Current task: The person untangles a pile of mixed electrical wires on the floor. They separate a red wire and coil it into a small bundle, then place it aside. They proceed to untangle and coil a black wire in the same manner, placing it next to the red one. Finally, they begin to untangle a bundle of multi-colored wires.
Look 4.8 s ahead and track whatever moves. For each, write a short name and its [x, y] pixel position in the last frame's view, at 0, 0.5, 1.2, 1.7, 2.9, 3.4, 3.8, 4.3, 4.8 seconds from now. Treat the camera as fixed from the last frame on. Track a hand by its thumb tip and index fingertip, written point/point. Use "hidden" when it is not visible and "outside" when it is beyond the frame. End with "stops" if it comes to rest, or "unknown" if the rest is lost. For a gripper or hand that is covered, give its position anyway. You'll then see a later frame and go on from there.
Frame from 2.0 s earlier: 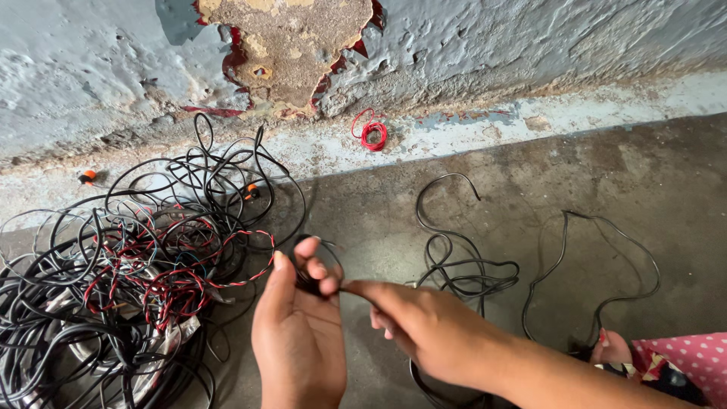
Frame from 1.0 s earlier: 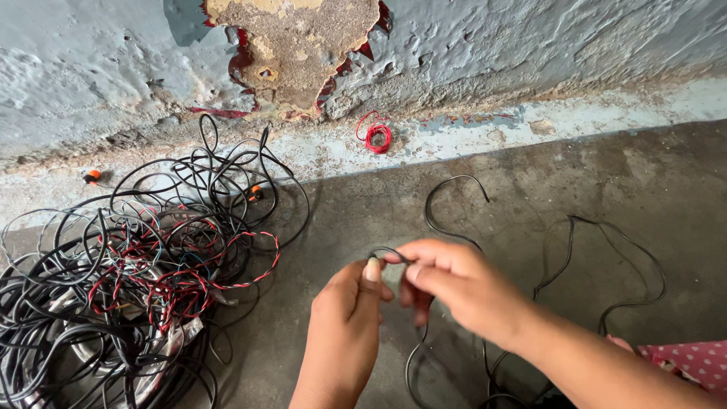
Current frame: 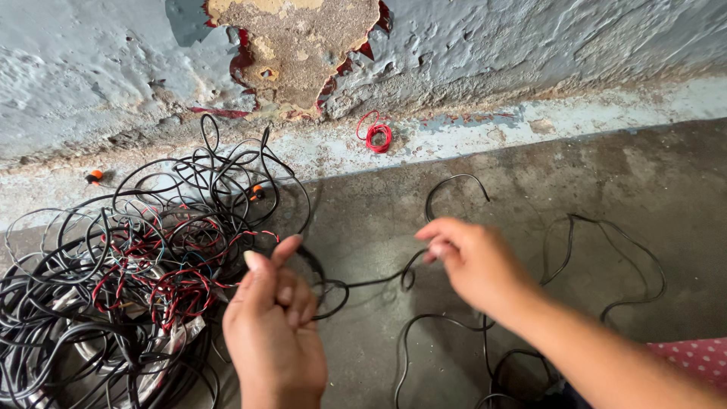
black wire: [341, 286] [322, 278] [367, 266] [366, 292] [326, 268] [361, 287] [386, 264] [349, 296] [329, 283]
left hand: [249, 254]/[292, 244] [111, 304]/[162, 276] [202, 264]/[248, 248] [258, 251]/[300, 272] [266, 253]/[324, 234] [298, 240]/[356, 254] [399, 276]/[384, 303] [303, 246]/[330, 252] [272, 251]/[306, 237]
right hand: [436, 247]/[421, 239] [530, 203]/[514, 198] [465, 241]/[430, 230] [382, 295]/[391, 282] [368, 315]/[379, 341] [431, 263]/[443, 274] [441, 229]/[431, 243] [365, 336]/[347, 313] [380, 348]/[372, 323]

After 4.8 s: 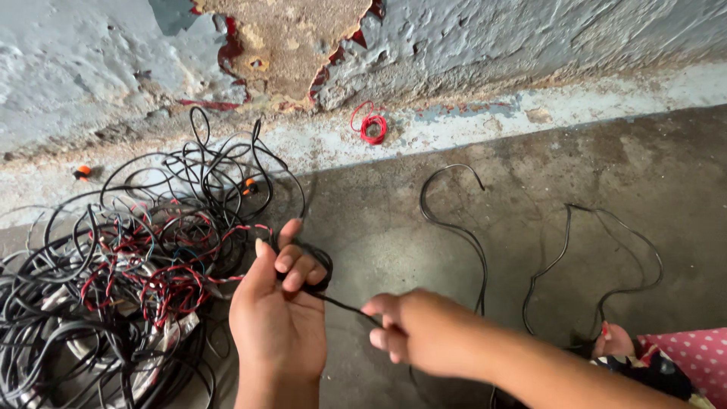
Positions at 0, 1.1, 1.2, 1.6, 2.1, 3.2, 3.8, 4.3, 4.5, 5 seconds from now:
black wire: [318, 273] [368, 218] [354, 232] [301, 265] [320, 251] [319, 246] [306, 246] [371, 262] [327, 237] [310, 252]
left hand: [258, 241]/[293, 225] [352, 238]/[361, 277] [336, 231]/[360, 271] [275, 233]/[302, 218] [254, 228]/[313, 229] [288, 232]/[324, 225] [235, 231]/[280, 219] [389, 266]/[368, 307] [356, 241]/[356, 266] [256, 222]/[342, 227]
right hand: [371, 336]/[363, 312] [406, 215]/[393, 233] [369, 248]/[368, 268] [339, 306]/[333, 313] [375, 295]/[392, 311] [359, 292]/[334, 264] [383, 266]/[390, 271] [404, 198]/[411, 188] [389, 220]/[385, 209] [340, 291]/[340, 279]

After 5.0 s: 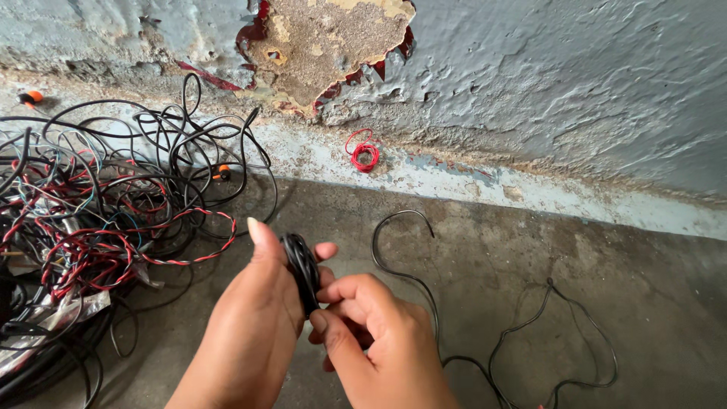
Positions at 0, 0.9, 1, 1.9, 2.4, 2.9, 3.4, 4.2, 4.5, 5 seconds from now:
black wire: [302, 268] [333, 283] [351, 299] [330, 269] [305, 251] [263, 263] [273, 249] [351, 316] [322, 269] [317, 256]
left hand: [260, 221]/[340, 253] [319, 233]/[358, 289] [353, 266]/[336, 335] [359, 269]/[359, 307] [335, 255]/[353, 283] [214, 213]/[276, 214] [209, 216]/[261, 208] [378, 325]/[333, 357] [358, 281]/[323, 302] [340, 282]/[326, 298]
right hand: [321, 317]/[323, 305] [353, 311]/[389, 312] [360, 304]/[379, 305] [378, 300]/[362, 270] [347, 312]/[353, 274] [317, 342]/[325, 322] [294, 367]/[290, 376] [423, 252]/[439, 266] [415, 254]/[425, 266] [394, 274]/[366, 249]

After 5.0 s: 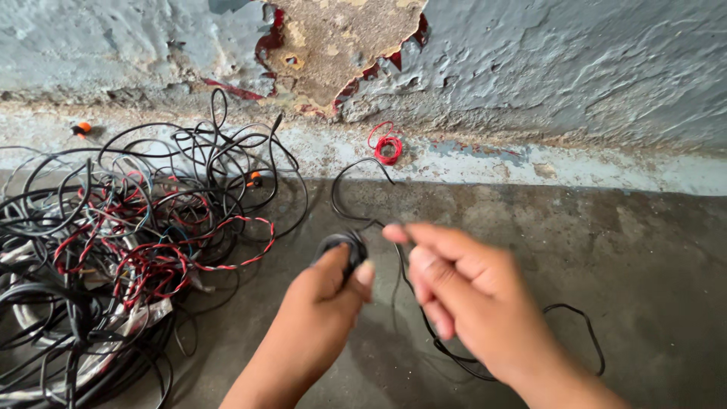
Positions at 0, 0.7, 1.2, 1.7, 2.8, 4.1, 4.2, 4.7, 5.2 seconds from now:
black wire: [344, 247] [411, 293] [333, 233] [414, 313] [333, 260] [309, 260] [307, 262] [360, 281] [339, 263]
left hand: [370, 270]/[357, 287] [432, 327]/[405, 332] [351, 246]/[350, 276] [431, 352]/[404, 357] [283, 219]/[347, 232] [277, 226]/[306, 227] [272, 227]/[310, 225] [342, 240]/[384, 277] [375, 266]/[349, 294]
right hand: [422, 258]/[392, 236] [493, 214]/[476, 211] [416, 265]/[396, 254] [480, 212]/[465, 210] [375, 328]/[418, 315] [347, 348]/[346, 311] [353, 347]/[350, 316] [404, 300]/[436, 302] [408, 271]/[403, 251]

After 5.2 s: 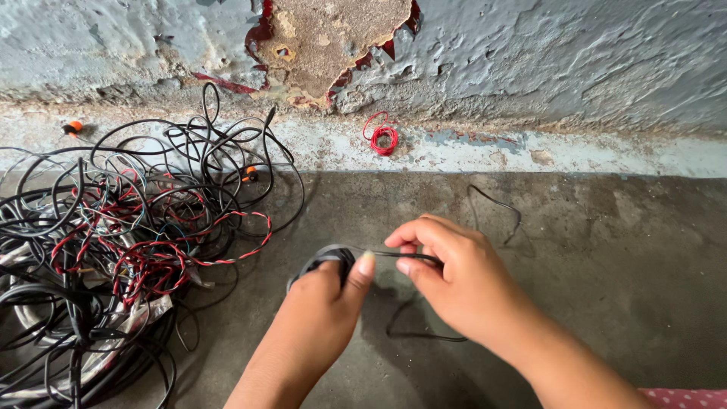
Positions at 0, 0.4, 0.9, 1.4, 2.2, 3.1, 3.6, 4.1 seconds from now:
black wire: [332, 259] [327, 271] [300, 247] [384, 322] [314, 256] [353, 258] [307, 257] [373, 293]
left hand: [368, 261]/[344, 289] [309, 227]/[338, 253] [225, 210]/[300, 203] [390, 294]/[404, 347] [291, 217]/[330, 262] [349, 239]/[355, 295] [270, 216]/[319, 218] [373, 252]/[412, 305]
right hand: [401, 265]/[396, 245] [355, 314]/[343, 275] [365, 344]/[385, 350] [413, 269]/[410, 265] [380, 250]/[365, 259] [439, 216]/[419, 221] [328, 347]/[350, 350] [409, 286]/[428, 292]

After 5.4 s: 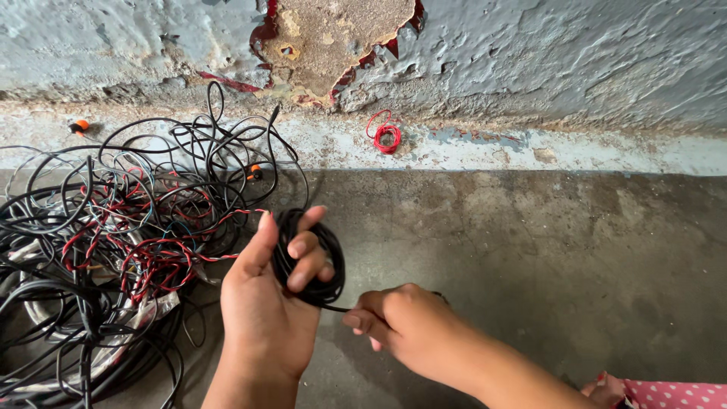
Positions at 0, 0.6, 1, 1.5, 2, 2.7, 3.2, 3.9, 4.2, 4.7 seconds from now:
black wire: [311, 257] [373, 283] [380, 284] [377, 274] [378, 291] [393, 317] [403, 324] [381, 311] [369, 297] [384, 302]
left hand: [264, 216]/[317, 213] [365, 238]/[393, 289] [373, 242]/[384, 295] [349, 232]/[360, 275] [349, 238]/[346, 289] [389, 261]/[390, 298] [413, 263]/[409, 317] [382, 256]/[381, 301] [387, 255]/[380, 286] [385, 253]/[391, 292]
right hand: [351, 318]/[367, 334] [410, 254]/[413, 278] [405, 244]/[400, 243] [419, 236]/[385, 235] [407, 249]/[399, 243] [385, 287]/[394, 255] [396, 279]/[406, 265] [396, 304]/[395, 263] [384, 280]/[395, 255] [420, 292]/[417, 270]

